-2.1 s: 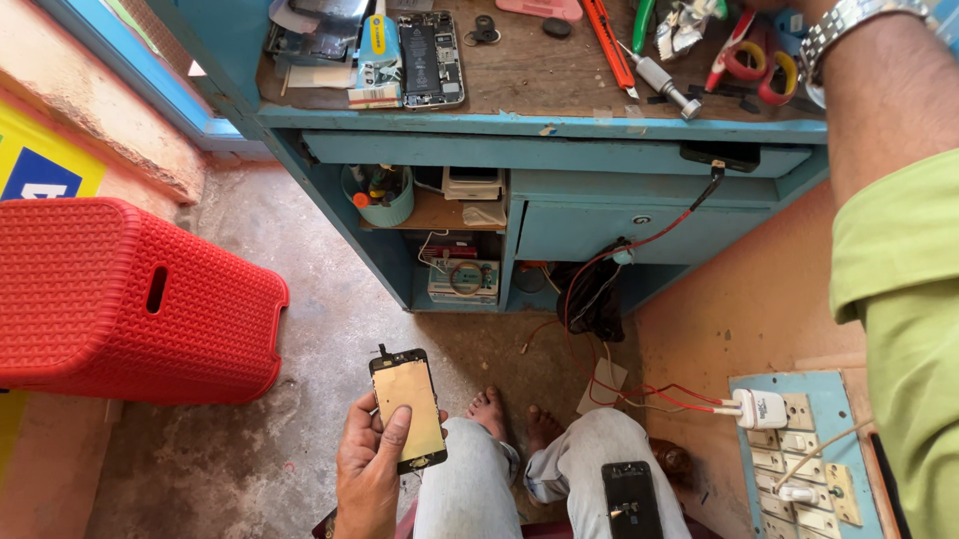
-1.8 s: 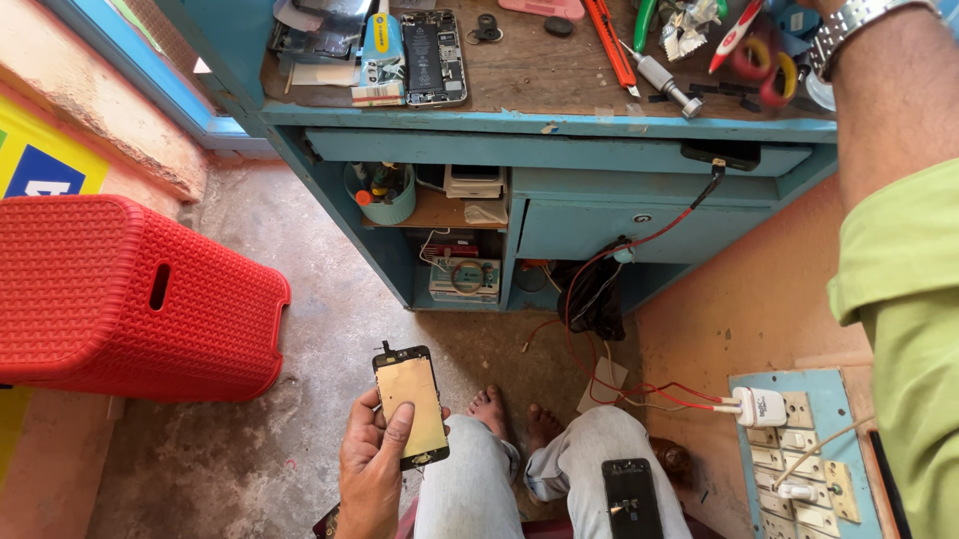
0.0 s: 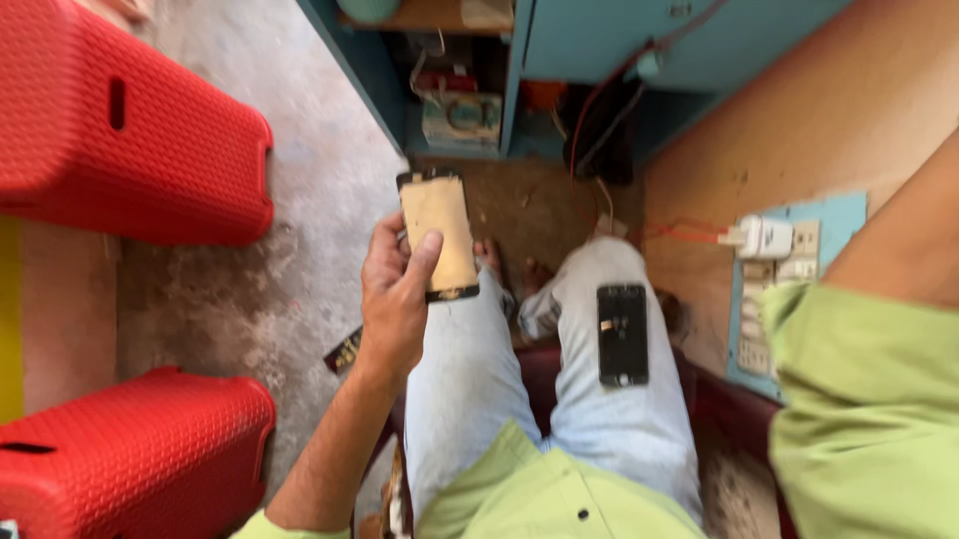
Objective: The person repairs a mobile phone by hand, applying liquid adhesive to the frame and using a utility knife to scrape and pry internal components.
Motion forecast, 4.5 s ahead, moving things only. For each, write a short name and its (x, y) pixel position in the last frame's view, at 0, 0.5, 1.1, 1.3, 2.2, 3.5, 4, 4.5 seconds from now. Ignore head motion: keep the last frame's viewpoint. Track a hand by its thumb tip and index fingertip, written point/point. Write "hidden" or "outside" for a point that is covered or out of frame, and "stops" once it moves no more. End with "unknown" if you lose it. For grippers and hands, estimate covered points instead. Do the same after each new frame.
phone display assembly with metal backplate: (437, 235) (525, 328) (547, 349) (550, 349) (552, 349) (583, 383) (565, 373) (572, 370)
long metal tweezers: hidden (832, 232) (730, 319) (716, 316) (706, 315) (687, 308) (696, 316) (658, 362)
left hand: (431, 235)/(428, 210) (521, 326)/(519, 305) (544, 350)/(539, 323) (547, 349)/(544, 321) (551, 349)/(547, 319) (579, 387)/(582, 338) (561, 376)/(549, 318) (570, 374)/(533, 311)
right hand: outside (763, 306)/(756, 289) (678, 320)/(678, 304) (665, 313)/(666, 297) (656, 315)/(656, 296) (639, 304)/(637, 293) (647, 311)/(645, 300) (604, 350)/(608, 332)

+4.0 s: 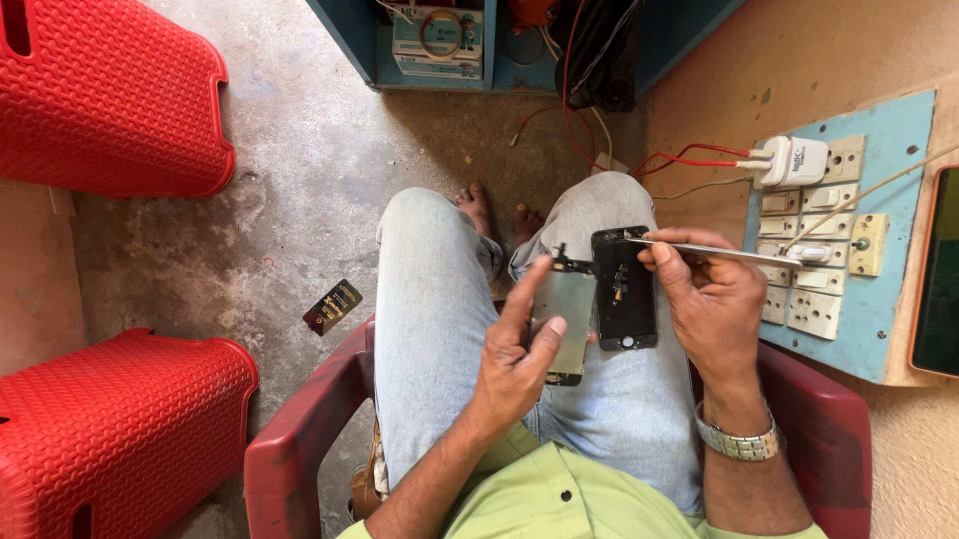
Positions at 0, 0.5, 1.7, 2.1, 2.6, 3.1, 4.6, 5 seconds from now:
long metal tweezers: (715, 252) (670, 302) (644, 300) (658, 300) (643, 301) (643, 304) (646, 297) (665, 300)
right hand: (657, 248)/(655, 236) (608, 291)/(612, 271) (589, 287)/(595, 265) (600, 286)/(606, 266) (590, 286)/(596, 264) (591, 285)/(598, 266) (593, 283)/(600, 264) (600, 279)/(614, 267)

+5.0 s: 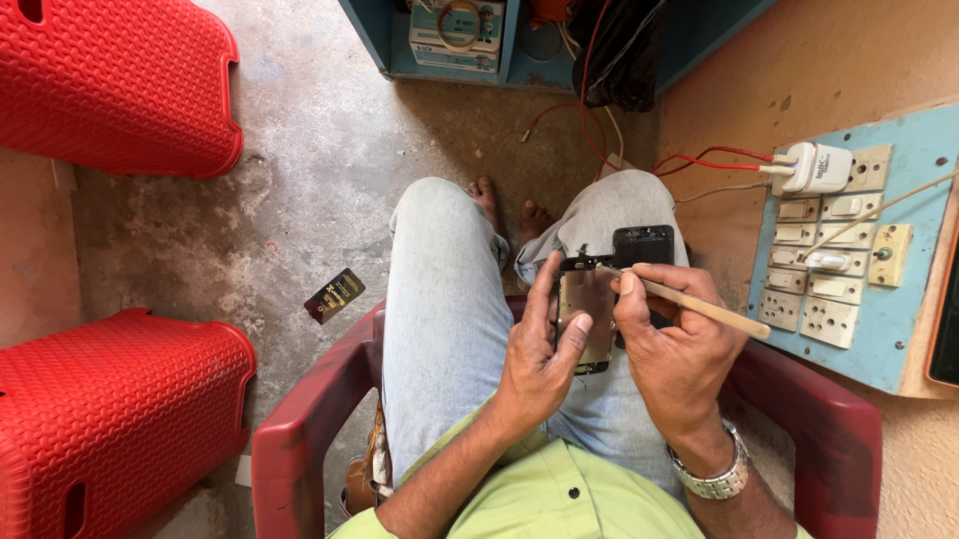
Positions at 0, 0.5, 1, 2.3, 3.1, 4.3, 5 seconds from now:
long metal tweezers: (689, 302) (664, 311) (656, 317) (658, 314) (663, 313) (657, 311) (672, 314)
left hand: (584, 318)/(551, 255) (589, 320)/(569, 277) (594, 323)/(572, 279) (590, 324)/(570, 279) (590, 325)/(571, 279) (587, 324)/(568, 278) (575, 320)/(545, 249)
right hand: (624, 279)/(638, 268) (608, 278)/(628, 275) (598, 285)/(624, 281) (606, 287)/(623, 277) (608, 284)/(625, 275) (603, 285)/(618, 275) (617, 290)/(626, 276)

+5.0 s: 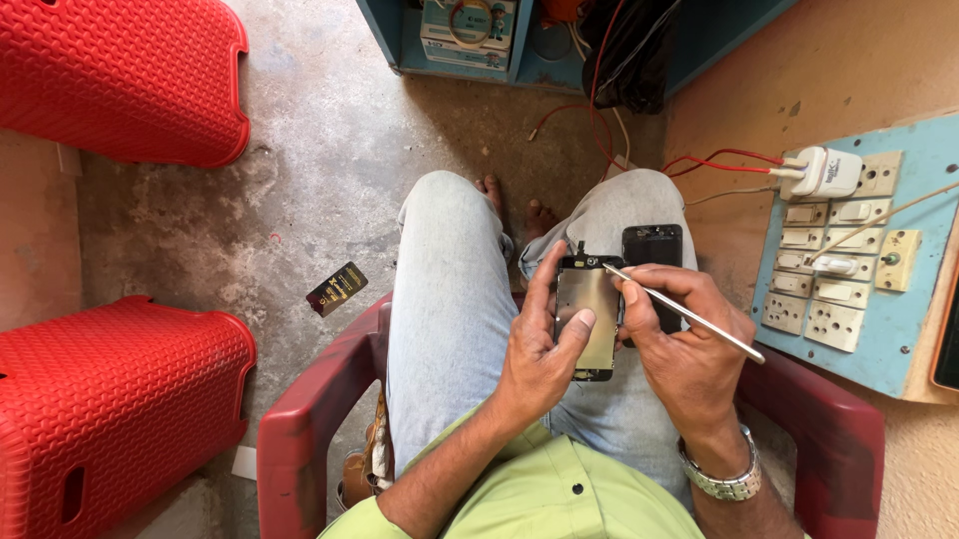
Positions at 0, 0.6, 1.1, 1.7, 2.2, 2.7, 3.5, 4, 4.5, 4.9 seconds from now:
long metal tweezers: (683, 311) (668, 312) (670, 307) (741, 274) (644, 252) stops
right hand: (628, 286)/(637, 273) (614, 288)/(625, 273) (616, 285)/(626, 270) (721, 256)/(681, 255) (601, 272)/(605, 260) (601, 270)/(605, 258) (601, 268)/(601, 262) (600, 269)/(598, 264) (613, 265)/(605, 259) (599, 271)/(602, 261)

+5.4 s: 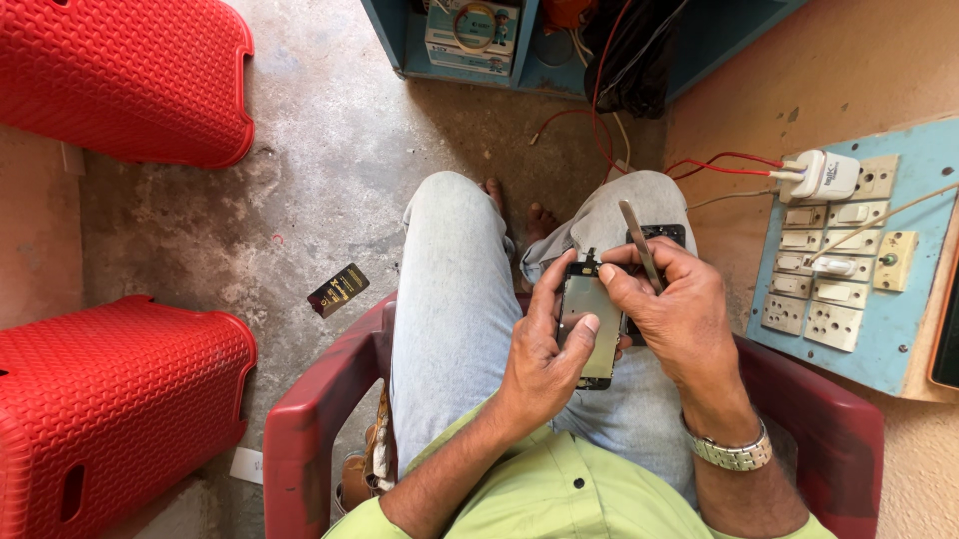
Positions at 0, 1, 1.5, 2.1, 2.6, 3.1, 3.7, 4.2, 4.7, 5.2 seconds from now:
long metal tweezers: (643, 252) (808, 252) (788, 266) (783, 261) stops
right hand: (607, 273)/(606, 263) (762, 261)/(754, 252) (747, 276)/(742, 269) (741, 271)/(737, 266) (739, 269)/(736, 265) (740, 272)/(735, 265) (741, 273)/(736, 266) (735, 272)/(734, 266) stops

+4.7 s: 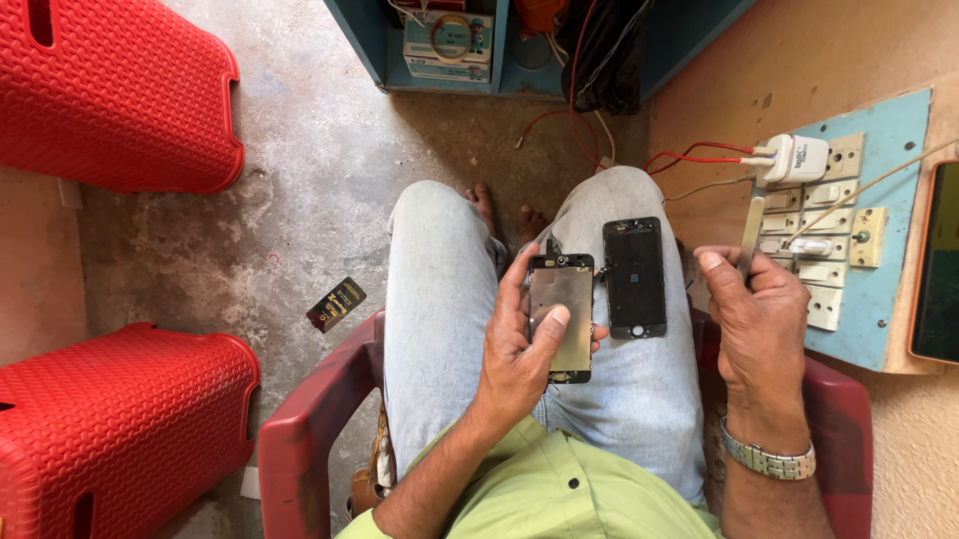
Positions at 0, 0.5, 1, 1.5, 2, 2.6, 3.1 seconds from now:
long metal tweezers: (751, 237) (748, 239) (746, 246) (744, 247) (725, 256) stops
right hand: (707, 259)/(704, 253) (703, 259)/(702, 256) (702, 260)/(701, 257) (701, 260)/(700, 257) (686, 265)/(687, 258) stops

